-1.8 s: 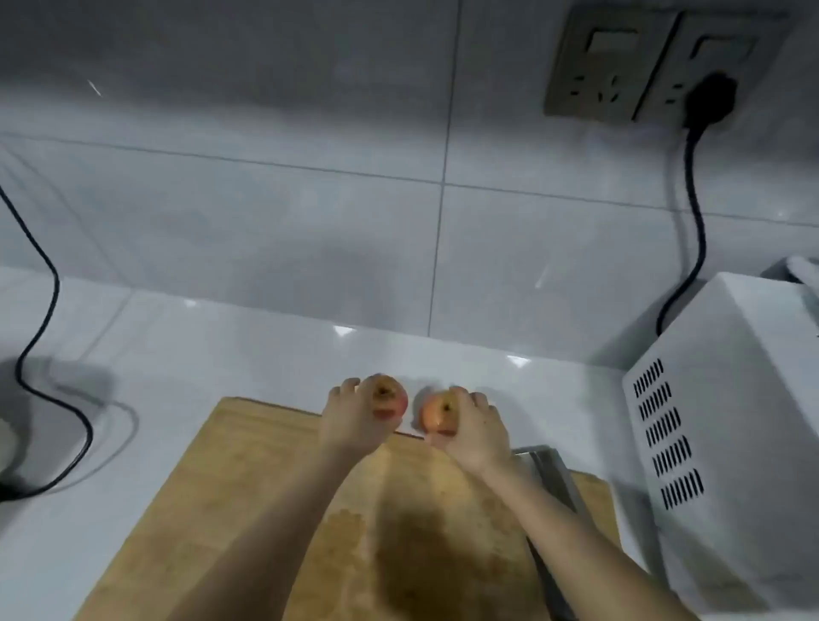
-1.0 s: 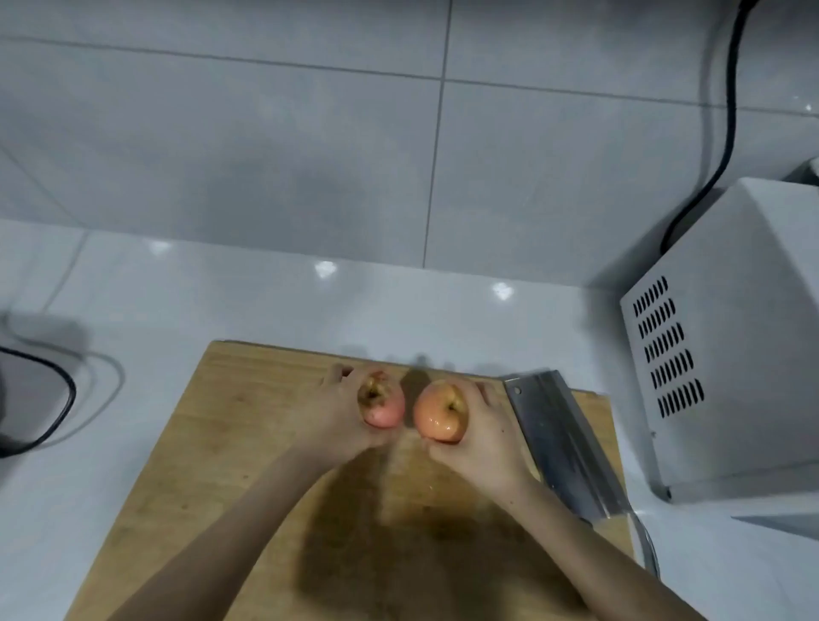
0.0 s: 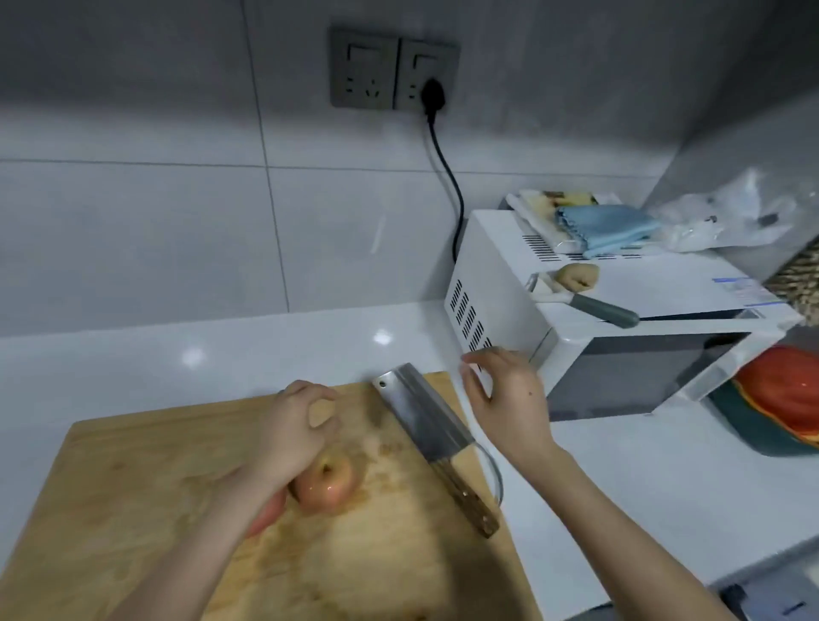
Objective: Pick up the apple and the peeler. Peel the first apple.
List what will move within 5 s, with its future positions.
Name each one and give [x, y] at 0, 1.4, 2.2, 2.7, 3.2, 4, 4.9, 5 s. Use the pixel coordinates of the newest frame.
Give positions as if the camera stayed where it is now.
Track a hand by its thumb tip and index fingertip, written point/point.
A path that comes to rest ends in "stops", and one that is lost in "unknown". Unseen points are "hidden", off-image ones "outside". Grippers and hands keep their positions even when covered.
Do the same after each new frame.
orange-yellow apple: [325, 480] [345, 468] outside outside outside outside outside outside
white peeler with teal handle: [582, 303] [389, 451] [253, 579] outside outside outside outside outside
left hand: [340, 416]/[341, 399] [340, 500]/[316, 443] [173, 582]/[221, 570] outside outside outside outside outside
right hand: [465, 363]/[463, 364] [351, 453]/[362, 466] [217, 593]/[271, 602] outside outside outside outside outside

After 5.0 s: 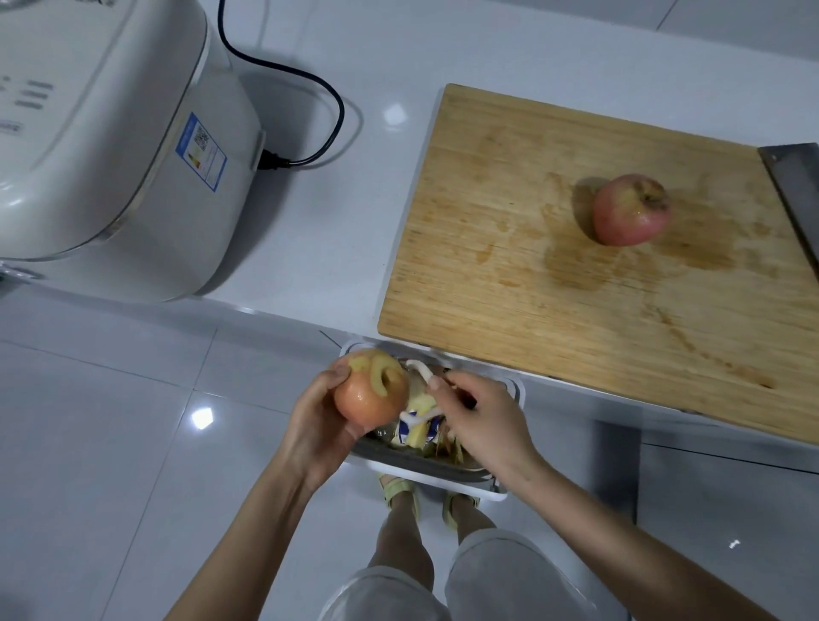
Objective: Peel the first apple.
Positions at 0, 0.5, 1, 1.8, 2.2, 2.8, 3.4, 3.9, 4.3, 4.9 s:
orange-yellow apple: [371, 389] [383, 398] [375, 416] [389, 407] [387, 406] [389, 416] [375, 426] [383, 409] [373, 399] [380, 403]
white peeler with teal handle: [450, 394] [433, 402] [448, 392] [462, 407] [470, 402] [441, 390] [451, 394] [453, 395] [467, 401] [438, 390]
left hand: [363, 369]/[378, 353] [359, 370]/[378, 364] [369, 375]/[399, 388] [406, 405]/[413, 381] [396, 401]/[406, 381] [400, 405]/[410, 396] [382, 423]/[402, 413] [388, 409]/[403, 390] [380, 389]/[385, 396] [387, 387]/[398, 376]
right hand: [430, 374]/[424, 396] [417, 376]/[421, 390] [425, 370]/[431, 381] [419, 418]/[423, 394] [421, 427]/[422, 357] [423, 374]/[396, 358] [433, 377]/[407, 372] [403, 402]/[413, 370] [417, 426]/[430, 380] [406, 375]/[413, 372]

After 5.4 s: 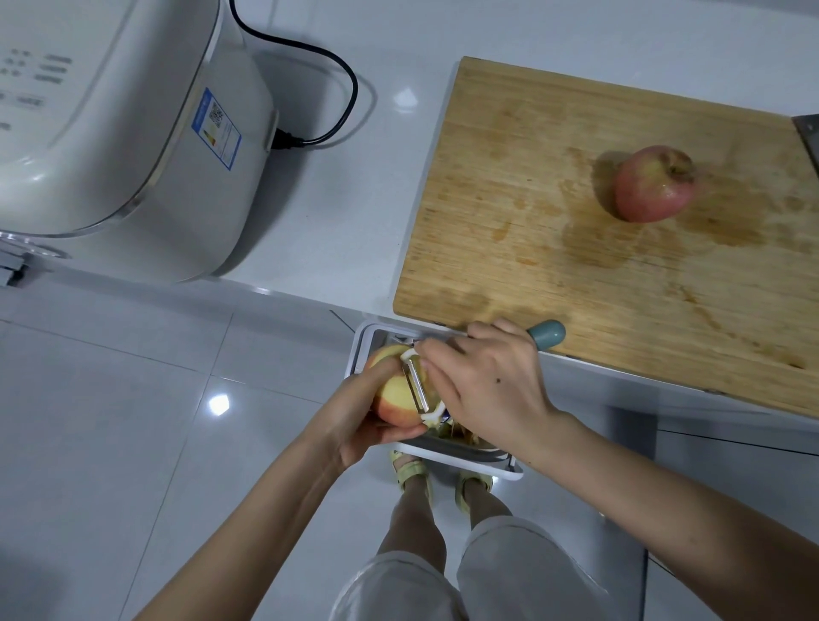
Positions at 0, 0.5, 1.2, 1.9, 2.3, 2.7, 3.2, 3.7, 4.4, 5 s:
orange-yellow apple: [402, 388] [391, 400] [387, 388] [399, 401] [393, 389] [404, 403] [399, 413] [400, 394] [405, 386] [410, 390]
white peeler with teal handle: [458, 370] [482, 384] [478, 398] [485, 376] [491, 387] [469, 391] [481, 395] [491, 426] [484, 380] [482, 382]
left hand: [408, 362]/[420, 362] [401, 377]/[417, 380] [407, 374]/[405, 369] [409, 384]/[427, 387] [402, 385]/[414, 379] [417, 387]/[431, 386] [401, 411]/[426, 402] [408, 391]/[422, 375] [420, 379]/[423, 371] [419, 383]/[438, 373]
right hand: [441, 358]/[435, 361] [458, 361]/[453, 366] [467, 371]/[464, 394] [458, 348]/[451, 351] [461, 364]/[456, 375] [448, 361]/[442, 369] [463, 361]/[453, 369] [460, 389]/[450, 425] [456, 354]/[442, 344] [463, 351]/[446, 343]

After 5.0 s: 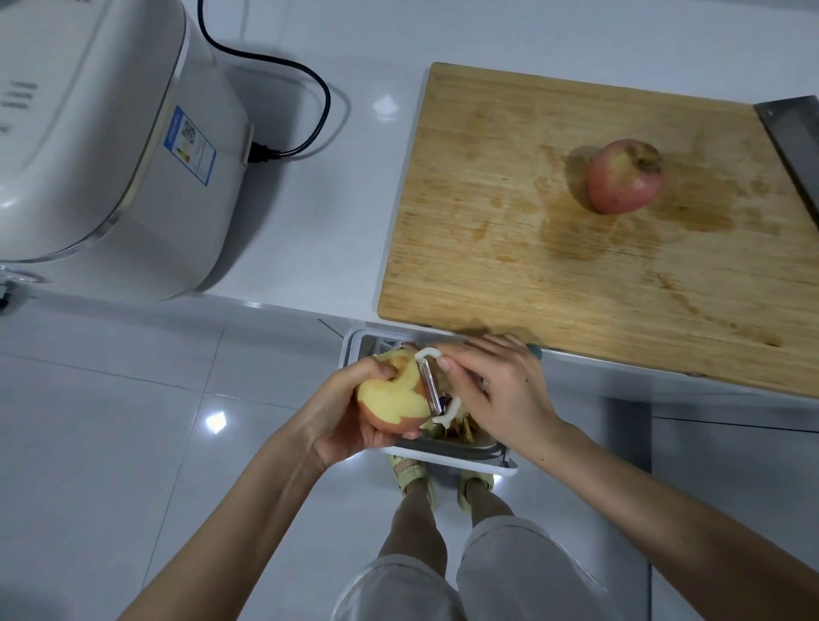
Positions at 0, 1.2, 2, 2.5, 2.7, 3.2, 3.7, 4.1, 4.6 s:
orange-yellow apple: [397, 392] [400, 380] [400, 394] [389, 378] [398, 375] [380, 372] [391, 381] [382, 384] [375, 385]
white peeler with teal handle: [467, 379] [458, 379] [476, 386] [470, 389] [463, 379] [469, 385] [453, 370] [462, 368] [474, 390]
left hand: [403, 384]/[425, 373] [409, 371]/[418, 365] [406, 391]/[435, 393] [398, 378]/[415, 370] [403, 380]/[419, 367] [383, 360]/[397, 367] [397, 362]/[409, 365] [386, 363]/[410, 374] [377, 375]/[415, 380]
right hand: [446, 349]/[430, 343] [431, 357]/[424, 356] [453, 352]/[439, 349] [434, 342]/[438, 386] [409, 392]/[427, 364] [416, 423]/[429, 332] [425, 345]/[402, 329] [434, 340]/[412, 329] [454, 363]/[442, 371]

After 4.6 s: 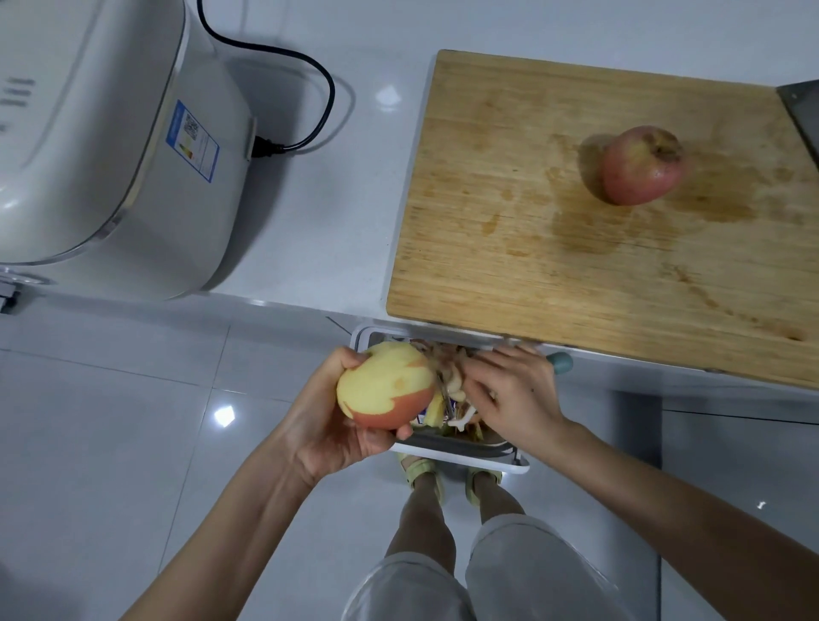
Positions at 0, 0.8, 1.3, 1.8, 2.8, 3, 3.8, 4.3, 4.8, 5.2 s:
orange-yellow apple: [386, 385] [404, 373] [400, 365] [401, 373] [405, 366] [410, 365] [416, 372] [409, 368] [403, 369] [408, 373]
white peeler with teal handle: [486, 388] [478, 369] [486, 362] [487, 366] [474, 389] [495, 374] [467, 365] [489, 381] [484, 395] [469, 374]
left hand: [389, 376]/[427, 379] [409, 357]/[422, 362] [399, 339]/[420, 352] [398, 350]/[425, 369] [414, 358]/[430, 351] [412, 354]/[429, 356] [412, 341]/[432, 353] [413, 342]/[444, 369] [399, 346]/[426, 366] [408, 347]/[431, 356]
right hand: [465, 361]/[453, 369] [447, 344]/[445, 347] [457, 327]/[451, 330] [466, 331]/[458, 336] [417, 372]/[422, 360] [444, 376]/[449, 360] [438, 334]/[416, 325] [468, 356]/[447, 359] [446, 331]/[431, 366] [418, 365]/[426, 358]

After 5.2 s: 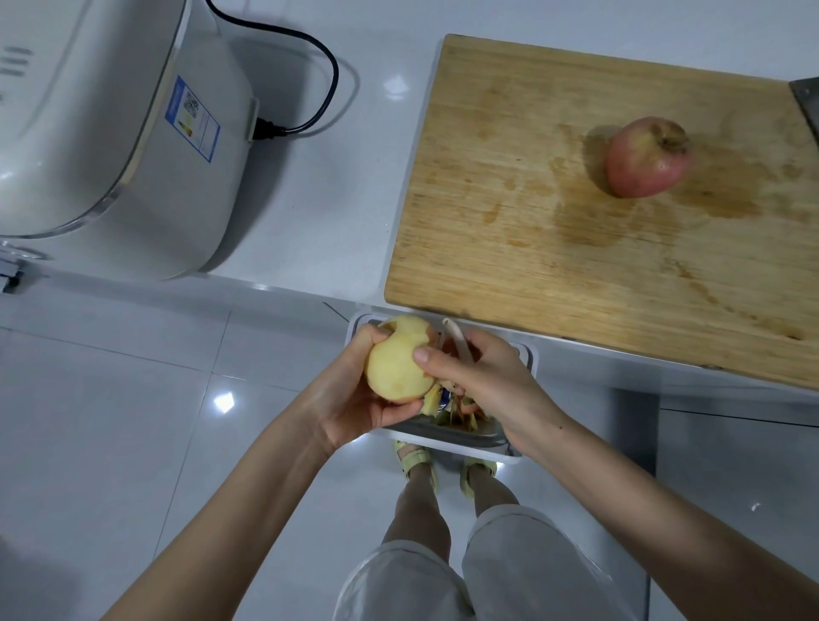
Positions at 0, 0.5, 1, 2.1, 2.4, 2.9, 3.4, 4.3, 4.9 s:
white peeler with teal handle: [465, 362] [471, 358] [473, 361] [476, 386] [461, 357] [490, 356] [492, 373] [493, 349] [477, 396]
left hand: [404, 334]/[428, 344] [396, 346]/[427, 367] [396, 342]/[420, 359] [406, 343]/[415, 336] [413, 345]/[425, 347] [401, 347]/[424, 356] [400, 353]/[449, 361] [389, 350]/[426, 348] [407, 348]/[417, 345]
right hand: [414, 352]/[423, 345] [444, 361]/[460, 361] [441, 328]/[427, 326] [463, 357]/[455, 367] [436, 333]/[431, 338] [462, 324]/[458, 335] [473, 360]/[461, 364] [467, 327]/[459, 332] [445, 339]/[431, 361]

